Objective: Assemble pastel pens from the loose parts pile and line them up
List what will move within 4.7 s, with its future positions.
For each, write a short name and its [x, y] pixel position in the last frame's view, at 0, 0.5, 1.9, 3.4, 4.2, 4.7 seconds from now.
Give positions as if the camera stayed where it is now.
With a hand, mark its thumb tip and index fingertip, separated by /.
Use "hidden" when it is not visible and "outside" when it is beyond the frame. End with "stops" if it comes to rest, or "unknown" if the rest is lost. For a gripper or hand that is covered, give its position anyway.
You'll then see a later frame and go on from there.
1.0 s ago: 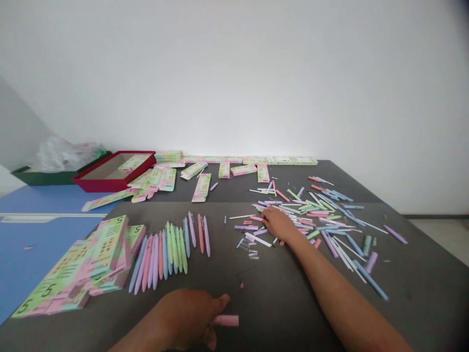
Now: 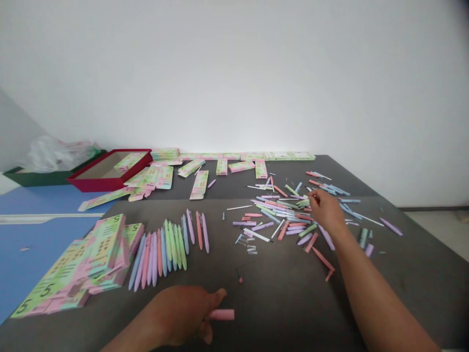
pink pen grip barrel: [221, 315] [228, 315] [231, 317] [234, 322] stops
left hand: [203, 344]/[225, 296] [209, 339]/[230, 296] [213, 340]/[232, 296] [216, 346]/[234, 302] stops
right hand: [310, 198]/[308, 197] [312, 220]/[307, 223] [296, 211]/[293, 204] [292, 213]/[287, 207] [292, 214]/[287, 210] [294, 212]/[290, 210]

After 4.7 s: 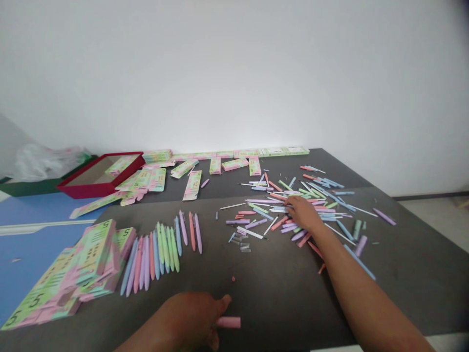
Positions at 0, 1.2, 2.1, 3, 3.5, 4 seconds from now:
pink pen grip barrel: [228, 322] [225, 328] [212, 326] [214, 317] [213, 311] [212, 298]
left hand: [209, 349]/[229, 301] outside/[227, 309] [192, 350]/[217, 305] [193, 342]/[219, 297] [193, 335]/[218, 288] [194, 317]/[218, 275]
right hand: [288, 207]/[284, 206] [231, 289]/[228, 275] [255, 212]/[252, 211] [281, 206]/[277, 205] [259, 214]/[257, 214] [252, 212]/[252, 213]

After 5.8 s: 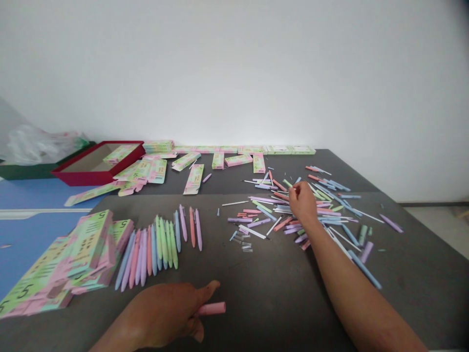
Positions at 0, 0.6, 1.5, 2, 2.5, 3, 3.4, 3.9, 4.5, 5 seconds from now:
pink pen grip barrel: [212, 309] [210, 309] [209, 306] [206, 304] [213, 318] [215, 319] [213, 319] [211, 319] [211, 322] [209, 326]
coral pink upper pen barrel: [270, 176] [270, 176] [270, 176] [274, 170] [251, 192] [248, 208] [242, 215] [242, 213] [248, 210] [240, 219]
white pen refill: hidden hidden hidden hidden [251, 210] [248, 222] [242, 227] [243, 226] [246, 221] [239, 237]
left hand: [188, 329]/[218, 286] [184, 331]/[216, 285] [183, 332]/[215, 287] [181, 329]/[208, 285] [184, 343]/[218, 298] [191, 342]/[222, 299] [187, 342]/[222, 298] [184, 342]/[219, 301] [185, 347]/[219, 301] [183, 350]/[218, 306]
right hand: [292, 190]/[292, 189] [305, 185]/[303, 187] [276, 177]/[281, 180] [272, 173]/[275, 177] [249, 198]/[249, 196] [250, 206]/[239, 205] [242, 218]/[238, 224] [243, 213]/[237, 222] [247, 209]/[243, 214] [217, 253]/[218, 254]

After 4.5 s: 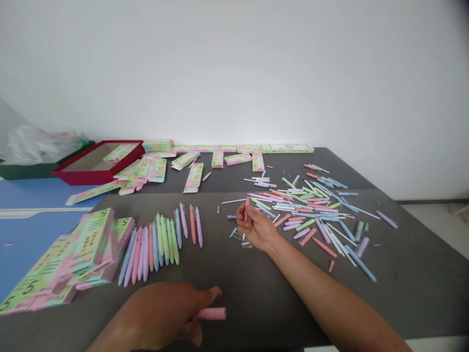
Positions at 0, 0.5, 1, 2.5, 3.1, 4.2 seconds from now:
pink pen grip barrel: [212, 314] [210, 318] [207, 276] [207, 256] [204, 259] [204, 263]
coral pink upper pen barrel: [247, 206] [239, 215] [231, 223] [232, 239] [225, 246] [225, 255]
white pen refill: [245, 217] [239, 233] [231, 251] [218, 249] hidden hidden
left hand: [188, 337]/[220, 295] [186, 340]/[219, 299] [195, 298]/[213, 262] [200, 282]/[210, 259] [197, 285]/[212, 250] [197, 289]/[214, 249]
right hand: [246, 206]/[242, 211] [217, 249]/[219, 249] [226, 227]/[225, 229] [225, 245]/[223, 246] [217, 254]/[217, 247] [211, 265]/[212, 259]

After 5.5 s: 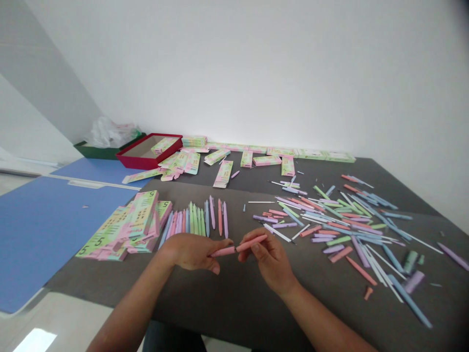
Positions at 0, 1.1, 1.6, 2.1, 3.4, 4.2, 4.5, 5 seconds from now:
pink pen grip barrel: [224, 251] [221, 253] [222, 254] [221, 254] [223, 254] [230, 255] [232, 257] [228, 256]
coral pink upper pen barrel: [252, 242] [260, 240] [264, 242] hidden [296, 210] [293, 229] hidden hidden
white pen refill: hidden [237, 249] [237, 248] [240, 248] [252, 227] stops
left hand: [216, 273]/[228, 252] [214, 275]/[229, 247] [214, 277]/[228, 257] [213, 276]/[229, 251] [214, 268]/[230, 245] [219, 266]/[236, 244] stops
right hand: [253, 244]/[248, 243] [250, 245]/[249, 243] [249, 242]/[247, 247] [254, 240]/[252, 247] [289, 210]/[288, 218] [293, 232]/[290, 233] [279, 220]/[278, 218] [275, 211]/[276, 212]

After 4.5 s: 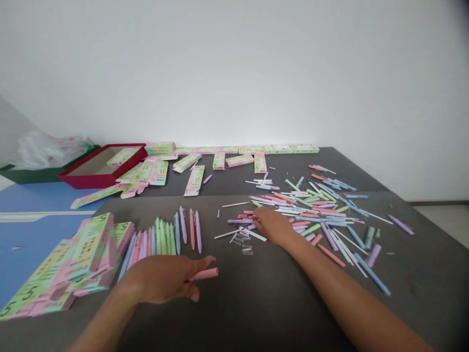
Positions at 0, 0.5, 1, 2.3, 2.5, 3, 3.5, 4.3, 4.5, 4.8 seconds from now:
coral pink upper pen barrel: hidden hidden hidden [283, 217] [276, 207] hidden hidden [279, 252] [272, 248] hidden
small pink pen plunger: hidden hidden hidden hidden hidden hidden [258, 204] [265, 255] stops
left hand: [190, 291]/[212, 258] [185, 292]/[208, 259] [183, 294]/[207, 263] [194, 288]/[213, 259] [193, 290]/[214, 261] [192, 294]/[213, 262] [191, 297]/[213, 264] [191, 300]/[214, 271] stops
right hand: [255, 221]/[254, 219] [251, 212]/[252, 213] [258, 202]/[258, 201] [284, 202]/[278, 206] [271, 208]/[268, 212] [252, 217]/[252, 216] [259, 212]/[256, 208] [274, 254]/[269, 248] [273, 250]/[266, 252] [268, 254]/[266, 256]

